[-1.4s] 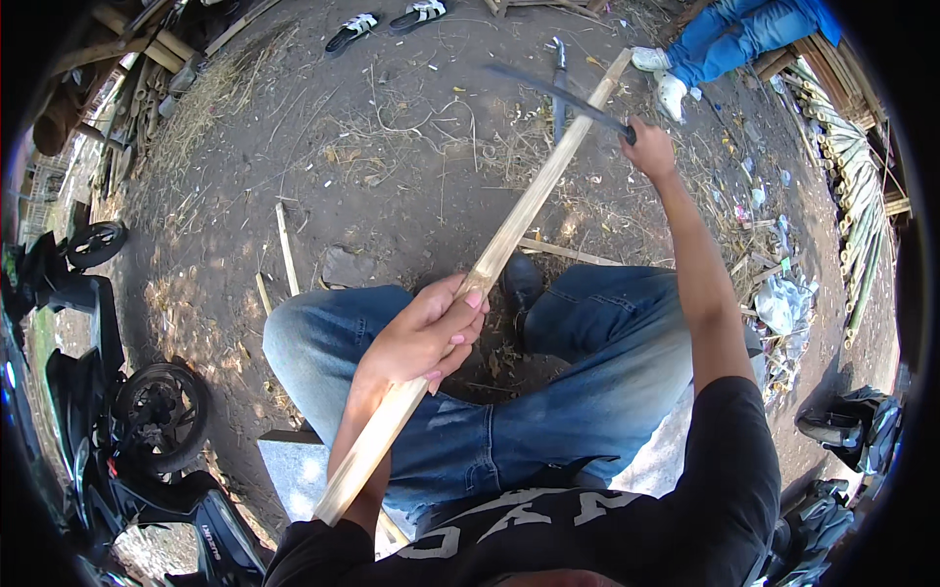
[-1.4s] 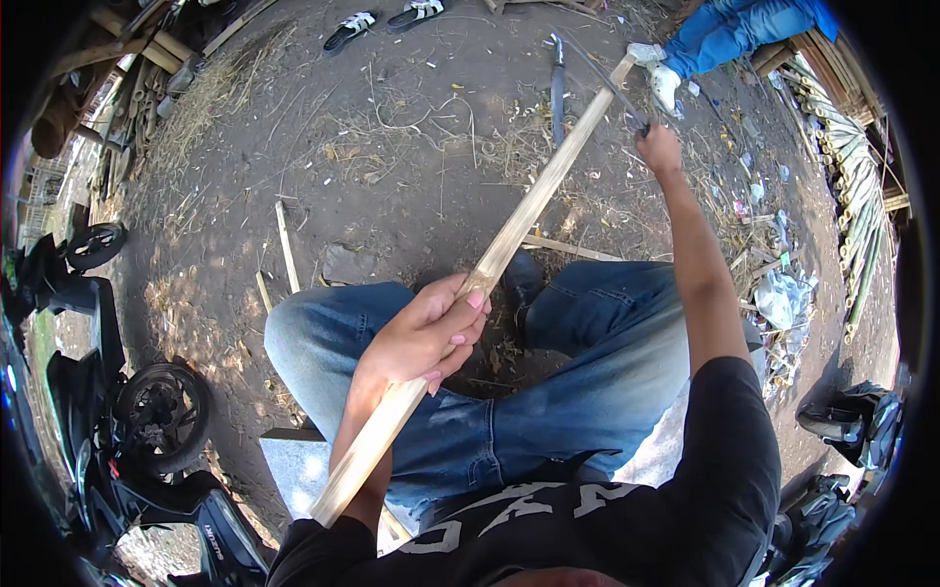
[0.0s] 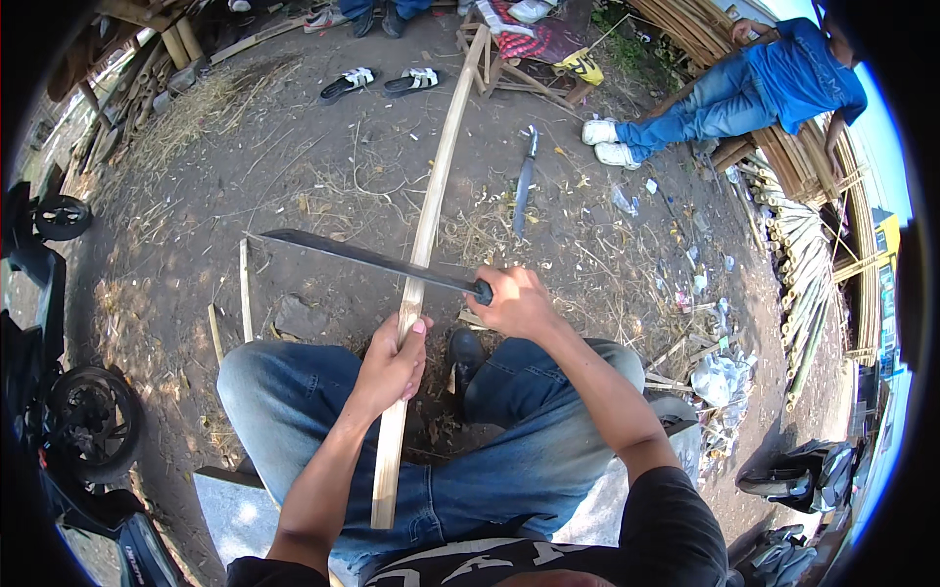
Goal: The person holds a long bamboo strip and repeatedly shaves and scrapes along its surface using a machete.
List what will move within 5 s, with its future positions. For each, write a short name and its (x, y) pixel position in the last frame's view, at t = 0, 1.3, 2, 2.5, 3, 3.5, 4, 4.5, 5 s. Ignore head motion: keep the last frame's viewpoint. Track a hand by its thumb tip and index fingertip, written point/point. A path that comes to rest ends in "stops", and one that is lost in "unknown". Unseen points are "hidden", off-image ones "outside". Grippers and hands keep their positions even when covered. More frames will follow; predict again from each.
long bamboo strip: (416, 286) (431, 276) (409, 274) (413, 273) (407, 273) (412, 273) (410, 269) (429, 307) (433, 301)
dark-bladed machete: (404, 269) (413, 283) (386, 294) (376, 287) (361, 283) (371, 293) (379, 277) (483, 180) (432, 268)
left hand: (425, 320)/(432, 326) (439, 321)/(441, 331) (425, 315)/(422, 326) (426, 317)/(428, 319) (418, 303)/(420, 314) (420, 304)/(429, 316) (415, 305)/(418, 309) (434, 325)/(443, 335) (436, 325)/(444, 339)
right hand: (475, 295)/(486, 284) (470, 309)/(482, 285) (451, 316)/(460, 291) (450, 313)/(461, 297) (445, 311)/(458, 288) (458, 295)/(461, 279) (460, 288)/(462, 268) (533, 220)/(548, 213) (502, 269)/(513, 254)

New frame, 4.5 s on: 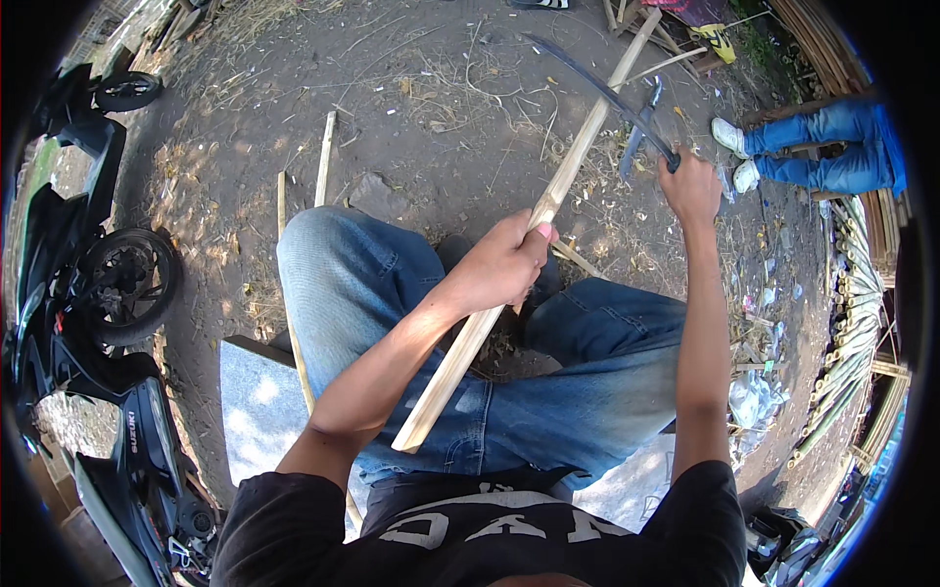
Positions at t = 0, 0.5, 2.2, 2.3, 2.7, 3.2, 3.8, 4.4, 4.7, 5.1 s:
long bamboo strip: (548, 205) (554, 201) (535, 233) (574, 229) (573, 193) (548, 185) (516, 165) (462, 141) stops
dark-bladed machete: (617, 103) (547, 172) (709, 234) (768, 301) (749, 216) (656, 138) (543, 174) (575, 220) (572, 216) (572, 211)
left hand: (550, 226)/(553, 241) (553, 227)/(554, 245) (523, 253)/(516, 276) (557, 257)/(552, 281) (471, 149)/(587, 227) (421, 156)/(585, 200) (386, 141)/(544, 169) (332, 138)/(486, 140) (339, 136)/(483, 147) (342, 132)/(492, 146)
right hand: (659, 159)/(673, 158) (620, 195)/(634, 185) (706, 233)/(708, 241) (756, 299)/(752, 307) (730, 217)/(730, 225) (634, 184)/(642, 212) (627, 239)/(659, 229) (653, 252)/(691, 229) stops

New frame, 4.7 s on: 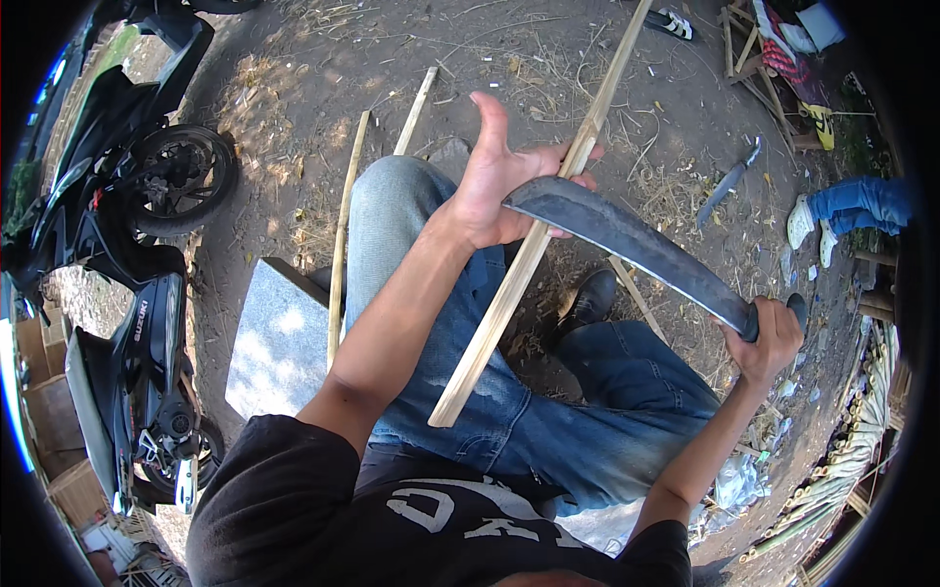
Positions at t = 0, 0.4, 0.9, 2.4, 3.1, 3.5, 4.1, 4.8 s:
long bamboo strip: (579, 153) (581, 151) (581, 149) (643, 229) (656, 229) (655, 235) (673, 225) (647, 177)
dark-bladed machete: (654, 252) (655, 246) (651, 252) (591, 220) (581, 219) (684, 171) (648, 204) (609, 143)
left hand: (459, 95)/(594, 155) (463, 91)/(605, 158) (462, 91)/(598, 156) (628, 261)/(621, 279) (636, 261)/(617, 292) (633, 278)/(641, 276) (650, 267)/(656, 262) (639, 216)/(648, 214)
right hand: (715, 313)/(756, 302) (717, 310)/(758, 301) (713, 312)/(756, 300) (637, 280)/(676, 280) (642, 272)/(679, 264) (702, 235)/(724, 257) (683, 261)/(716, 271) (677, 199)/(714, 187)

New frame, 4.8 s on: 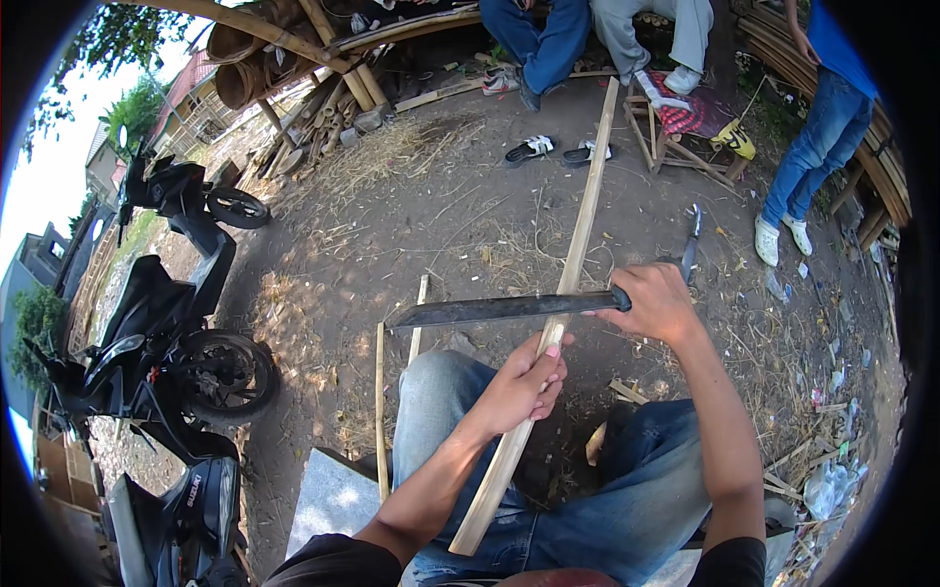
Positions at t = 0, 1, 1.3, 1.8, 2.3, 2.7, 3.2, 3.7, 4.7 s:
long bamboo strip: (558, 318) (603, 364) (608, 365) (594, 355) (580, 356) (600, 368) (583, 365) (576, 378) (577, 384)
dark-bladed machete: (536, 305) (636, 275) (675, 248) (639, 266) (630, 273) (694, 258) (638, 301) (699, 265) (633, 312)
left hand: (558, 346)/(573, 340) (595, 387)/(606, 387) (598, 390)/(609, 389) (586, 382)/(596, 382) (574, 378)/(584, 381) (588, 388)/(600, 392) (573, 385)/(585, 394) (566, 389)/(577, 404) (567, 402)/(572, 411)
right hand: (595, 319)/(624, 293) (678, 303)/(688, 291) (704, 289)/(713, 284) (685, 299)/(696, 291) (676, 308)/(687, 301) (721, 296)/(732, 295) (696, 309)/(708, 303) (725, 305)/(738, 304) (686, 335)/(697, 324)

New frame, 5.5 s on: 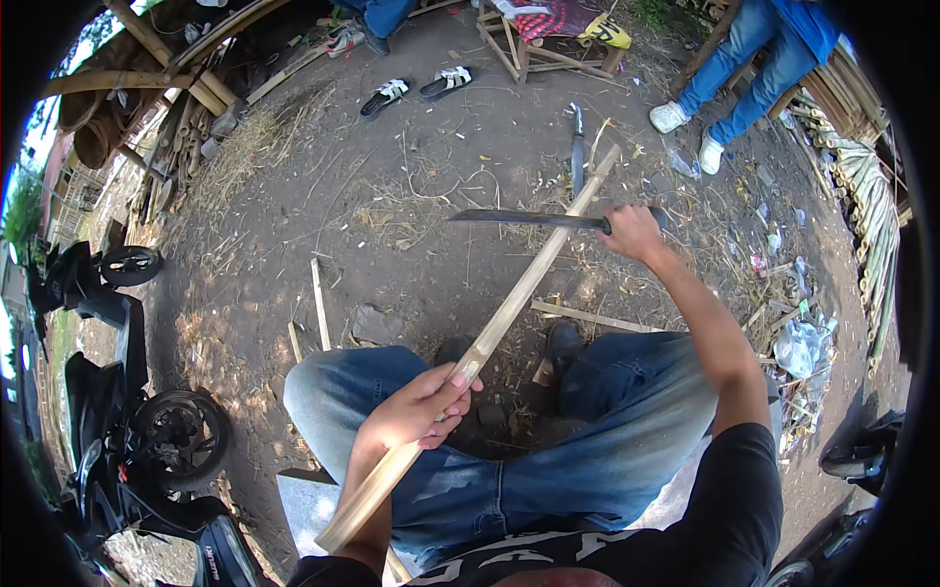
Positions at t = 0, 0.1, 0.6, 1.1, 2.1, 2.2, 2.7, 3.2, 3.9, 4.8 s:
long bamboo strip: (477, 357) (464, 383) (454, 384) (462, 262) (464, 265) (464, 258) (456, 253) (458, 256) (457, 268) (485, 272)
dark-bladed machete: (551, 219) (534, 240) (705, 192) (529, 117) (441, 262) (442, 256) (455, 208) (460, 178) (444, 255) (538, 140)
left hand: (464, 379)/(479, 391) (437, 422)/(457, 435) (427, 445)/(449, 450) (467, 285)/(487, 287) (467, 291)/(486, 287) (466, 286)/(485, 282) (460, 296)/(480, 288) (462, 297)/(479, 289) (459, 303)/(479, 299) (481, 318)/(502, 308)
right hand: (605, 233)/(618, 220) (597, 241)/(607, 224) (702, 212)/(710, 225) (588, 181)/(601, 188) (522, 257)/(525, 234) (523, 247)/(524, 225) (531, 224)/(539, 205) (530, 210)/(543, 192) (522, 241)/(529, 218) (592, 174)/(607, 167)

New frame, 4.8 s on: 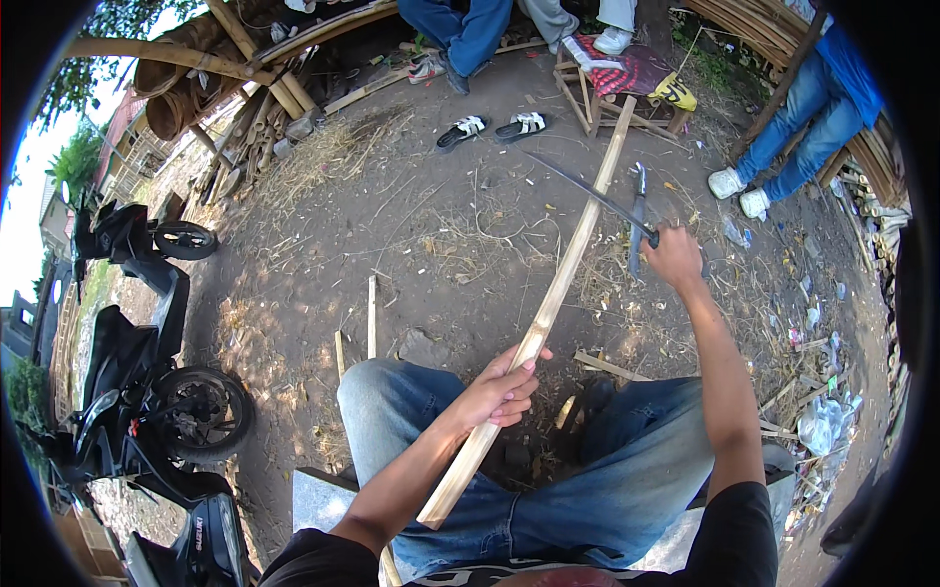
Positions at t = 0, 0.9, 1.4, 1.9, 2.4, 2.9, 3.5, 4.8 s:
long bamboo strip: (543, 320) (528, 312) (507, 291) (514, 305) (511, 307) (524, 317) (532, 321) (523, 300)
dark-bladed machete: (605, 201) (708, 206) (528, 264) (520, 283) (516, 288) (539, 240) (579, 215) (567, 218)
left hand: (534, 362)/(553, 355) (517, 352)/(542, 342) (508, 334)/(525, 324) (513, 345)/(530, 339) (512, 343)/(530, 335) (522, 357)/(542, 348) (526, 364)/(547, 354) (523, 340)/(539, 330)
right hand: (650, 239)/(664, 234) (698, 237)/(698, 256) (597, 284)/(610, 268) (590, 281)/(595, 261) (581, 302)/(592, 283) (599, 274)/(611, 257) (632, 249)/(646, 240) (618, 262)/(632, 256)

